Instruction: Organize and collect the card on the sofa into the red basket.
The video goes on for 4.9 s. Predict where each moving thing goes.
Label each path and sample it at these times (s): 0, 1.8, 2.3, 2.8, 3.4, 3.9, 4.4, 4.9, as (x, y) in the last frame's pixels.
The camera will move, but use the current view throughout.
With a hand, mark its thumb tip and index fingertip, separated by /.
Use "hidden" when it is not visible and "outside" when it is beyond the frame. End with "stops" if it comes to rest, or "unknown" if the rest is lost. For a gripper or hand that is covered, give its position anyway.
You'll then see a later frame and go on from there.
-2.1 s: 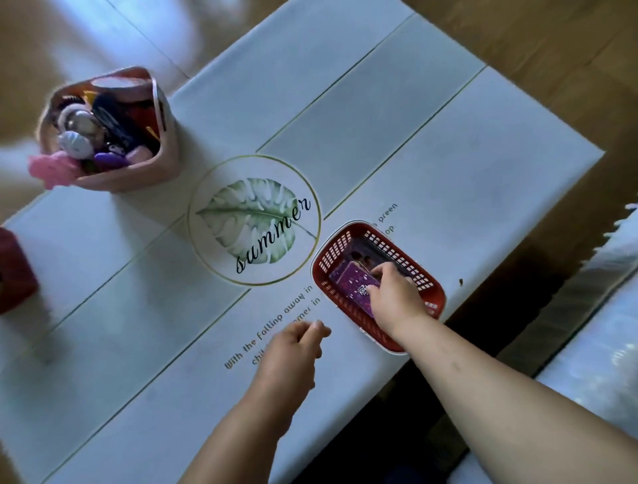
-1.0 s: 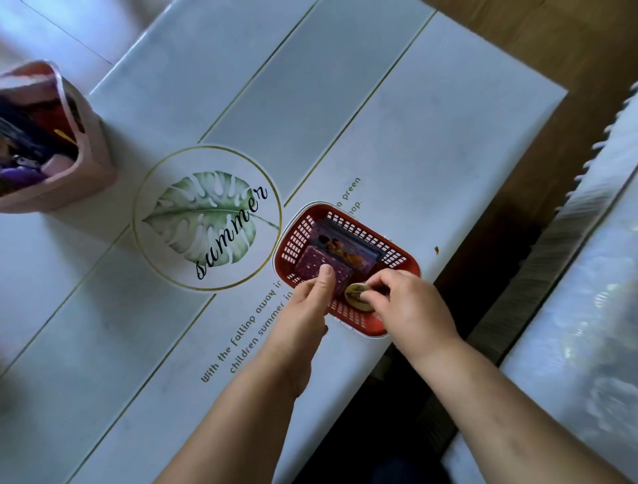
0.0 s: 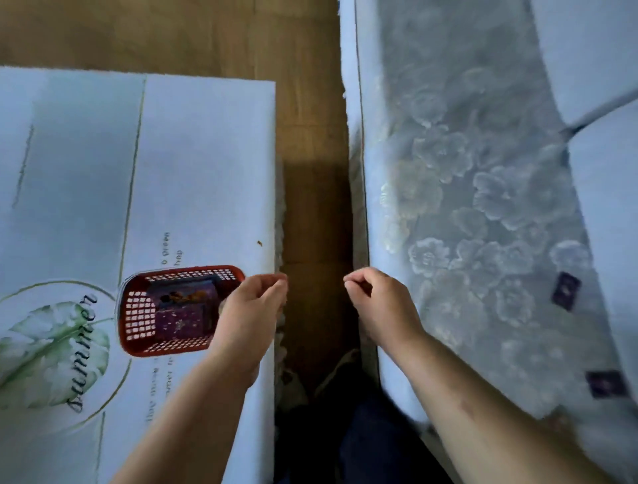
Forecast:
bunch of purple pony cards: (566, 290) (592, 303) outside (634, 429) (625, 448) (583, 445) outside outside
bunch of colourful picture cards: hidden (554, 435) (553, 467) outside outside (481, 459) outside outside
left hand: (281, 279)/(291, 280) (560, 301)/(559, 286) (608, 407)/(594, 386) unknown
right hand: (348, 279)/(342, 277) (552, 423)/(559, 460) (560, 452)/(548, 469) outside outside (477, 451)/(479, 468) outside outside

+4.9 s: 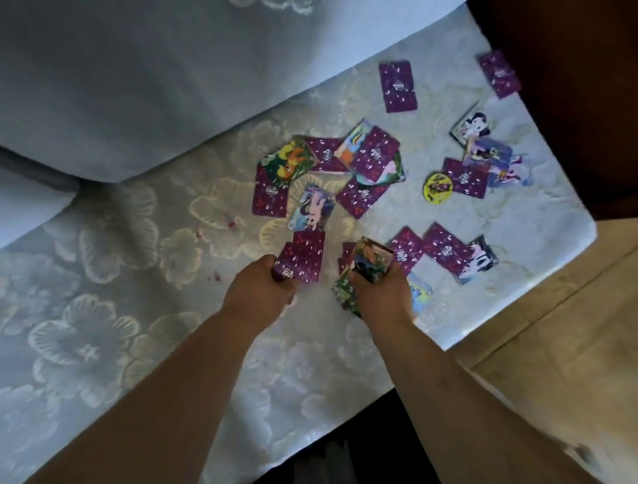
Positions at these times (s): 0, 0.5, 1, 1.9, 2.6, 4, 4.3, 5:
bunch of purple pony cards: (300, 259) (334, 211) (364, 241) (329, 244) (352, 228) (266, 173) (272, 172) (266, 227)
bunch of colourful picture cards: (363, 271) (394, 240) (452, 241) (400, 236) hidden hidden hidden hidden
small bunch of purple and rainbow cards: (371, 154) (371, 154) (371, 154) (371, 154) (371, 154) (375, 148) (355, 143) (376, 199)
green and orange picture card: (288, 161) (288, 161) (288, 161) (288, 161) (288, 161) (292, 156) (291, 162) (286, 207)
left hand: (292, 276)/(289, 278) (334, 221)/(291, 193) (360, 238)/(352, 238) (336, 252)/(323, 242) (350, 210)/(330, 191) (282, 166)/(234, 160) (293, 183)/(245, 160) (282, 233)/(247, 201)
right hand: (352, 271)/(377, 269) (388, 241)/(403, 239) (447, 246)/(464, 239) (399, 241)/(413, 217) (349, 243)/(359, 218) (362, 156)/(409, 153) (338, 153)/(383, 133) (379, 195)/(380, 180)

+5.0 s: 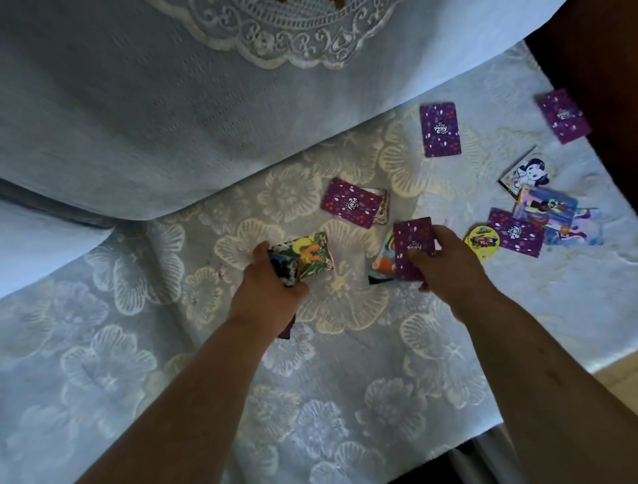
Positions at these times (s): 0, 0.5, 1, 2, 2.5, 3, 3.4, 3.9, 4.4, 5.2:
bunch of purple pony cards: (285, 274) (315, 299) (295, 307) (287, 297) (345, 295) (414, 272) (400, 277) (413, 285) (405, 292) (438, 236)
small bunch of purple and rainbow cards: (407, 250) (376, 252) (367, 256) (341, 202) (366, 276) hidden hidden hidden hidden hidden
green and orange picture card: (308, 254) (332, 262) (362, 252) (346, 200) (367, 276) hidden hidden hidden hidden hidden
small bunch of blue and purple cards: (543, 216) (543, 216) (543, 216) (543, 216) (543, 216) (543, 216) (543, 216) (517, 231) (579, 237) (512, 170)
left hand: (301, 283)/(269, 245) (336, 301)/(311, 258) (314, 297)/(275, 259) (301, 284)/(263, 249) (353, 274)/(335, 252) (461, 252)/(422, 256) (414, 241)/(397, 242) (426, 240)/(405, 248) (425, 251)/(402, 248) (444, 194)/(420, 198)
right hand: (410, 249)/(413, 230) (329, 269)/(335, 275) (351, 265)/(382, 231) (356, 211)/(360, 162) (350, 293)/(362, 289) (422, 303)/(422, 279) (426, 303)/(432, 274) (495, 248)/(528, 213) (580, 230)/(588, 240) (529, 169)/(529, 150)

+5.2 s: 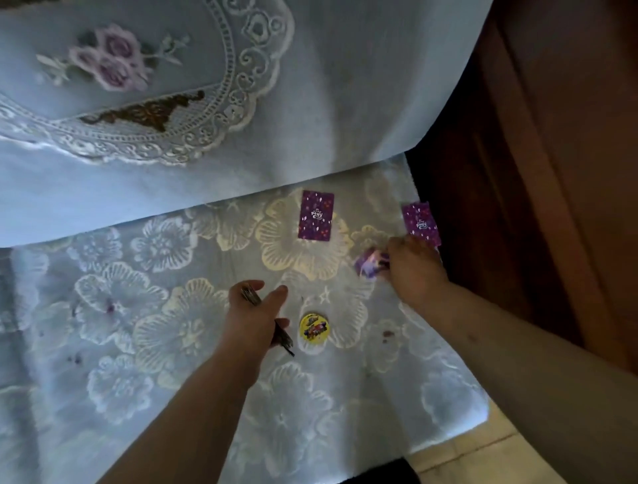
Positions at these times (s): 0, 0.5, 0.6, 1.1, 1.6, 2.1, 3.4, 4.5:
bunch of purple pony cards: (269, 321) (269, 320) (262, 325) (210, 362) (188, 365) (178, 400) hidden hidden
small bunch of blue and purple cards: (373, 262) (371, 240) (367, 241) (302, 226) (238, 291) hidden hidden hidden
left hand: (283, 284)/(267, 282) (283, 283)/(265, 280) (275, 287)/(258, 284) (217, 319)/(203, 319) (190, 326)/(179, 323) (173, 356)/(178, 355) unknown
right hand: (384, 266)/(389, 248) (370, 254)/(389, 240) (369, 254)/(386, 239) (291, 225)/(322, 219) (242, 309)/(252, 295) (274, 327)/(282, 308) unknown

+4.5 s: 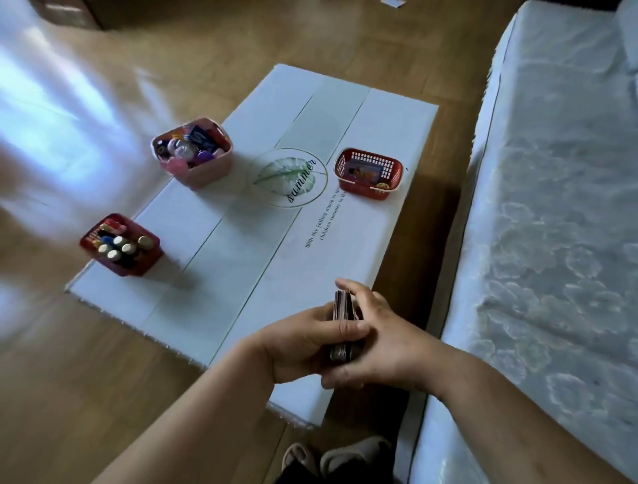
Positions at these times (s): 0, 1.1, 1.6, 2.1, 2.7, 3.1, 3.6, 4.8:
red plastic basket with white handles: (368, 174) (368, 174) (367, 175) (360, 183) (278, 244) (213, 281) (210, 244) (151, 201)
stack of purple-backed cards: hidden (352, 178) (352, 178) (342, 183) (251, 259) (174, 303) (170, 256) (105, 185)
round yellow token: (382, 187) (382, 187) (382, 187) (368, 191) (289, 253) (219, 298) (211, 258) (133, 199)
round yellow token: hidden hidden (377, 199) (367, 200) (295, 277) (222, 325) (208, 280) (154, 216)
bunch of purple pony cards: (344, 324) (304, 219) (318, 197) (301, 220) (202, 304) (55, 389) (44, 315) (79, 199)
left hand: (374, 331)/(382, 324) (308, 204)/(308, 218) (311, 185)/(312, 195) (291, 208)/(294, 219) (188, 287)/(194, 297) (33, 366)/(45, 376) (29, 291)/(42, 299) (82, 183)/(90, 194)
right hand: (327, 386)/(333, 276) (301, 221)/(312, 217) (370, 180)/(365, 195) (362, 198)/(354, 195) (283, 269)/(277, 271) (212, 310)/(202, 315) (207, 268)/(192, 272) (159, 202)/(150, 212)

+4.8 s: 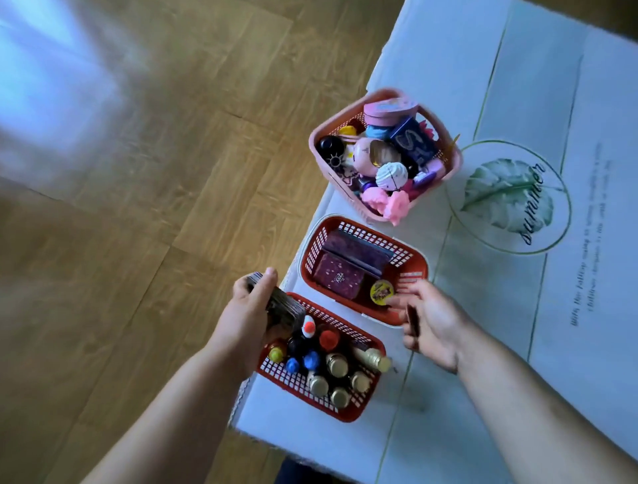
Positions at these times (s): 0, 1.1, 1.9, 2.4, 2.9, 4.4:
red plastic basket with white handles: (363, 270) (364, 266) (363, 270) (343, 294) (343, 334) (335, 331)
red basket of markers and bottles: (321, 359) (321, 359) (321, 359) (315, 380) (308, 425) (303, 417)
round yellow token: (413, 320) hidden (380, 293) (364, 315) (363, 358) (353, 347)
bunch of purple pony cards: (278, 302) (350, 259) (338, 276) (321, 301) (320, 338) (310, 333)
left hand: (275, 267)/(276, 276) (326, 242)/(306, 245) (302, 269)/(297, 280) (280, 300)/(282, 313) (279, 335)/(279, 342) (271, 293)/(277, 289)
right hand: (403, 286)/(385, 303) (356, 265)/(366, 259) (403, 291)/(429, 274) (382, 328)/(388, 332) (378, 376)/(385, 383) (402, 203)/(396, 207)

